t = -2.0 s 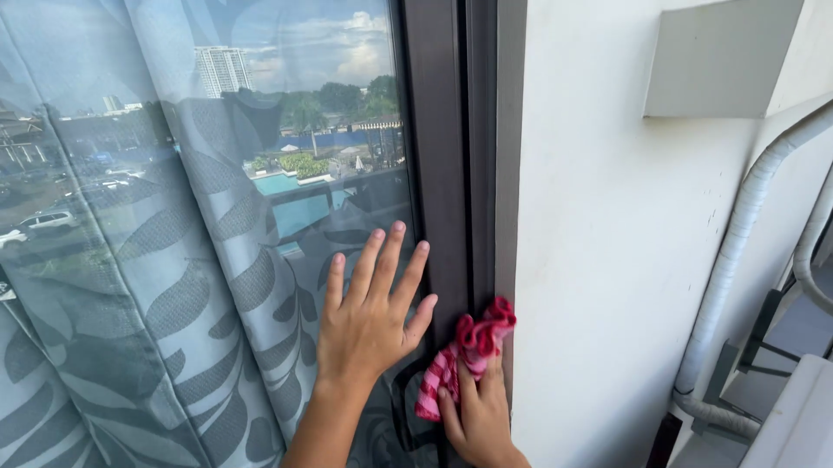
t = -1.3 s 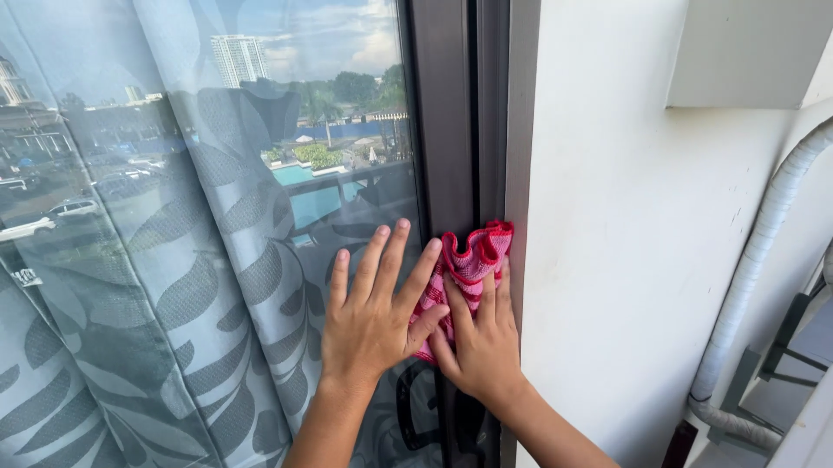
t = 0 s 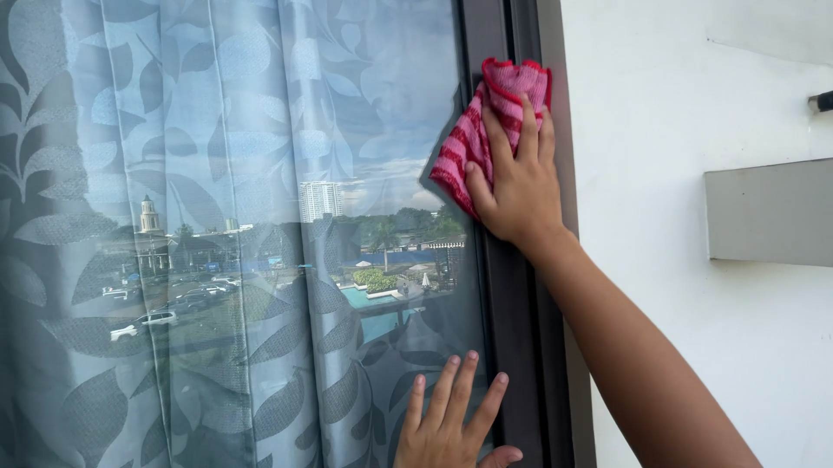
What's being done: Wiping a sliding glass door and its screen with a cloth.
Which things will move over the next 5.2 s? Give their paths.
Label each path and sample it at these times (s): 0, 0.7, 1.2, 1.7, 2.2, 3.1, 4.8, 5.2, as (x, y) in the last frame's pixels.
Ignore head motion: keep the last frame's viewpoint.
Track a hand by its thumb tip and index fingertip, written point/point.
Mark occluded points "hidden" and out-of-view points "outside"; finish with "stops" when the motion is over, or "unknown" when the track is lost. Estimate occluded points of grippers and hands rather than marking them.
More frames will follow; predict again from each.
pink and red striped cloth: (495, 133) (539, 386) outside outside outside outside outside outside
left hand: (516, 450)/(495, 374) (520, 396)/(501, 358) (513, 394)/(498, 367) unknown
right hand: (473, 171)/(487, 113) (507, 418)/(525, 372) outside outside outside outside outside outside

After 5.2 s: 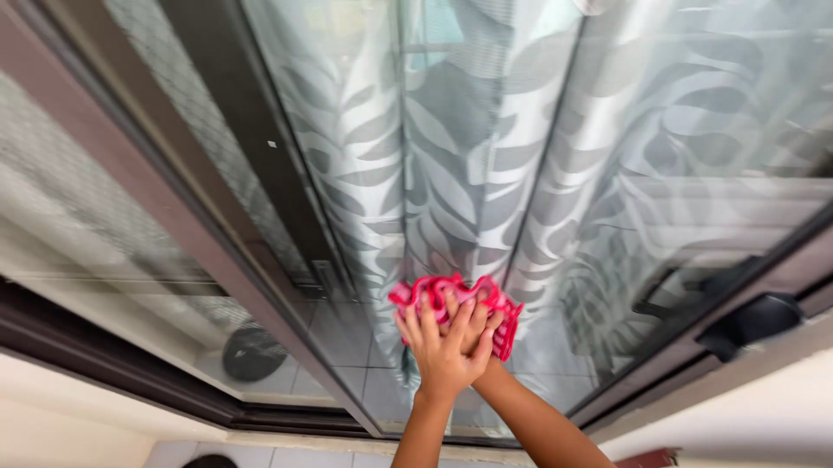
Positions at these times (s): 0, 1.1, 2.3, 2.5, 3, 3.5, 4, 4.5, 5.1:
pink and red striped cloth: (456, 309) (626, 282) (328, 273) (319, 270) (534, 235) (685, 226) (443, 197) (298, 228) (168, 89)
left hand: (489, 333)/(470, 303) (654, 314)/(673, 275) (354, 293)/(338, 261) (352, 287)/(328, 254) (564, 270)/(548, 222) (671, 267)/(713, 230) (450, 244)/(464, 203) (312, 271)/(303, 235) (222, 195)/(207, 126)
right hand: (436, 326)/(436, 295) (581, 332)/(580, 306) (297, 302)/(303, 261) (313, 285)/(300, 256) (448, 255)/(460, 218) (482, 245)/(504, 208) (337, 241)/(350, 200) (291, 264)/(281, 232) (199, 155)/(174, 96)

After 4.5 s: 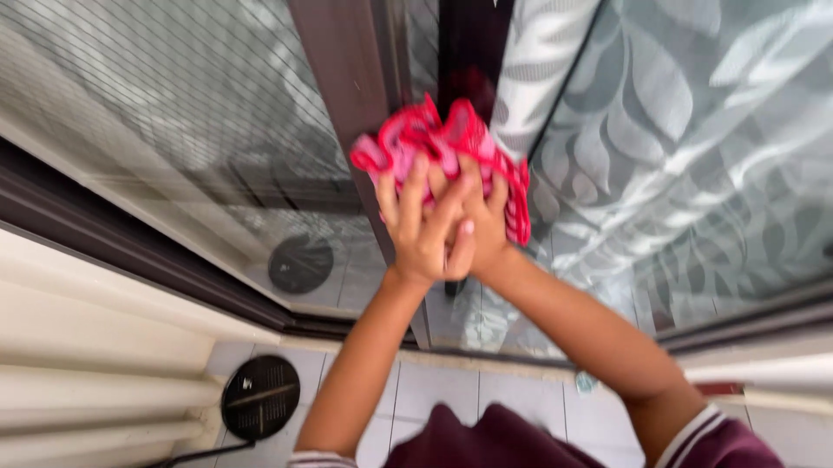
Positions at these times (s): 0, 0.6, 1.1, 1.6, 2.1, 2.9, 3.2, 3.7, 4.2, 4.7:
pink and red striped cloth: (442, 162) outside outside outside outside outside outside outside (480, 142) (457, 249)
left hand: (467, 214)/(464, 172) (466, 118)/(453, 18) outside outside outside unknown
right hand: (421, 203)/(414, 166) (407, 64)/outside outside outside outside outside outside outside (435, 201)/(426, 164) (451, 284)/(437, 259)

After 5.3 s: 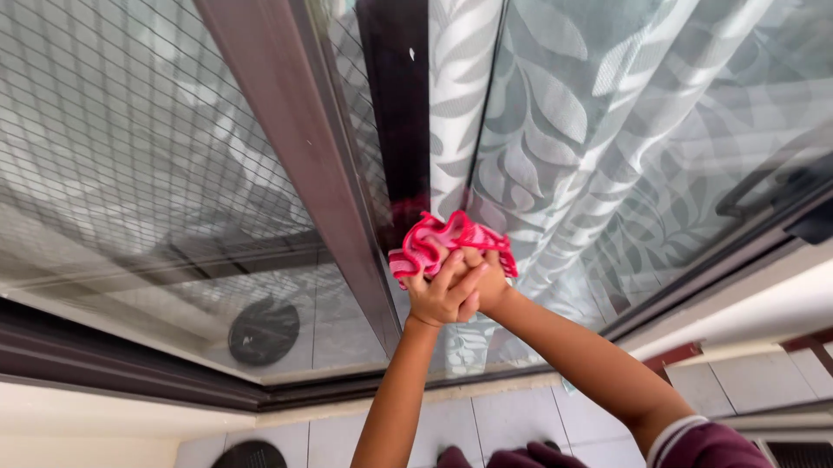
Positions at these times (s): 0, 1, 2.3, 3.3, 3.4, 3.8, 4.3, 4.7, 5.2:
pink and red striped cloth: (453, 247) (706, 186) (684, 239) (505, 257) (477, 269) (438, 258) (479, 120) (414, 246) (424, 300)
left hand: (477, 286)/(484, 263) (735, 230)/(755, 202) (708, 271)/(724, 251) (543, 296)/(545, 273) (514, 302)/(511, 278) (469, 290)/(465, 265) (435, 159)/(438, 104) (439, 291)/(442, 267) (445, 331)/(442, 306)
right hand: (438, 267)/(429, 243) (647, 214)/(669, 180) (648, 263)/(659, 235) (484, 276)/(481, 245) (467, 285)/(454, 257) (416, 245)/(401, 214) (339, 141)/(322, 90) (406, 278)/(393, 252) (424, 336)/(408, 314)

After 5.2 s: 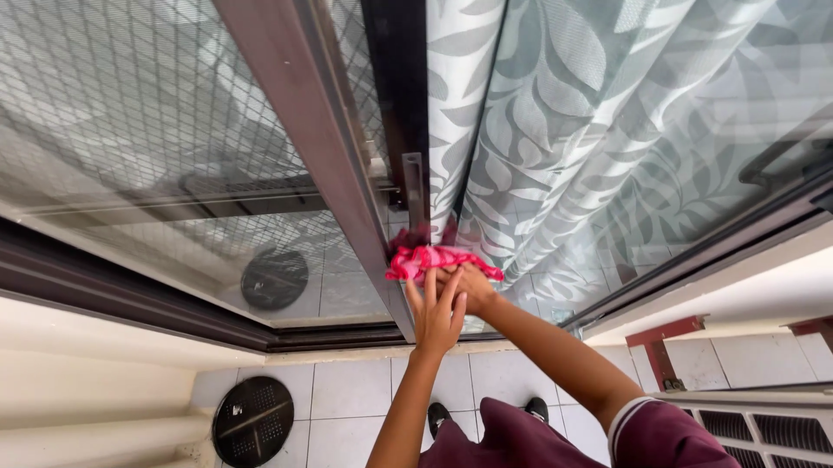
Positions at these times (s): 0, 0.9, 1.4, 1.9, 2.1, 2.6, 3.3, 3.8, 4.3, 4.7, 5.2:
pink and red striped cloth: (442, 264) (665, 242) (801, 181) (829, 168) outside outside outside outside outside outside hidden
left hand: (463, 295)/(461, 271) (700, 282)/(707, 247) outside outside outside outside outside outside outside outside unknown
right hand: (440, 300)/(426, 277) (635, 272)/(631, 247) (710, 215)/(744, 181) (762, 177)/(812, 148) (782, 161)/outside (700, 69)/outside outside outside outside outside unknown

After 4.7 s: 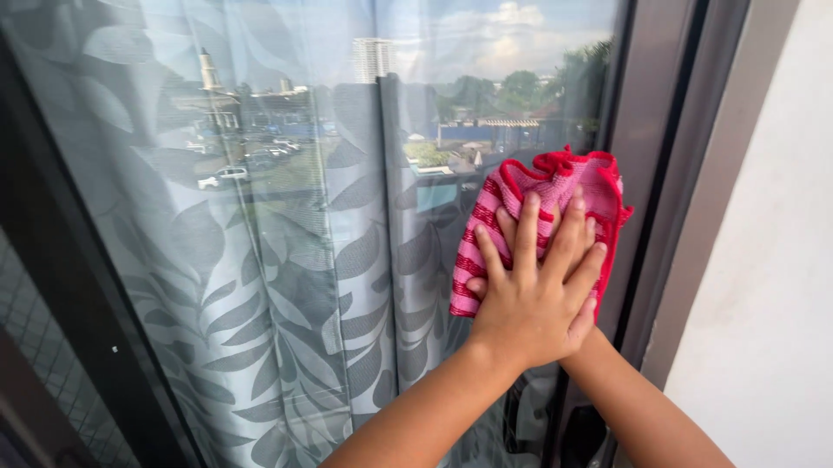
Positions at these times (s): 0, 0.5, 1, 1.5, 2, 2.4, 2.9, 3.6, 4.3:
pink and red striped cloth: (540, 231) (541, 42) outside outside outside outside outside outside (245, 114)
left hand: (591, 291)/(599, 235) (586, 129)/(595, 62) (353, 74)/outside outside outside outside outside outside (70, 135)/(50, 69)
right hand: (528, 208)/(525, 139) (520, 14)/outside outside outside outside outside outside outside (240, 162)/(209, 86)

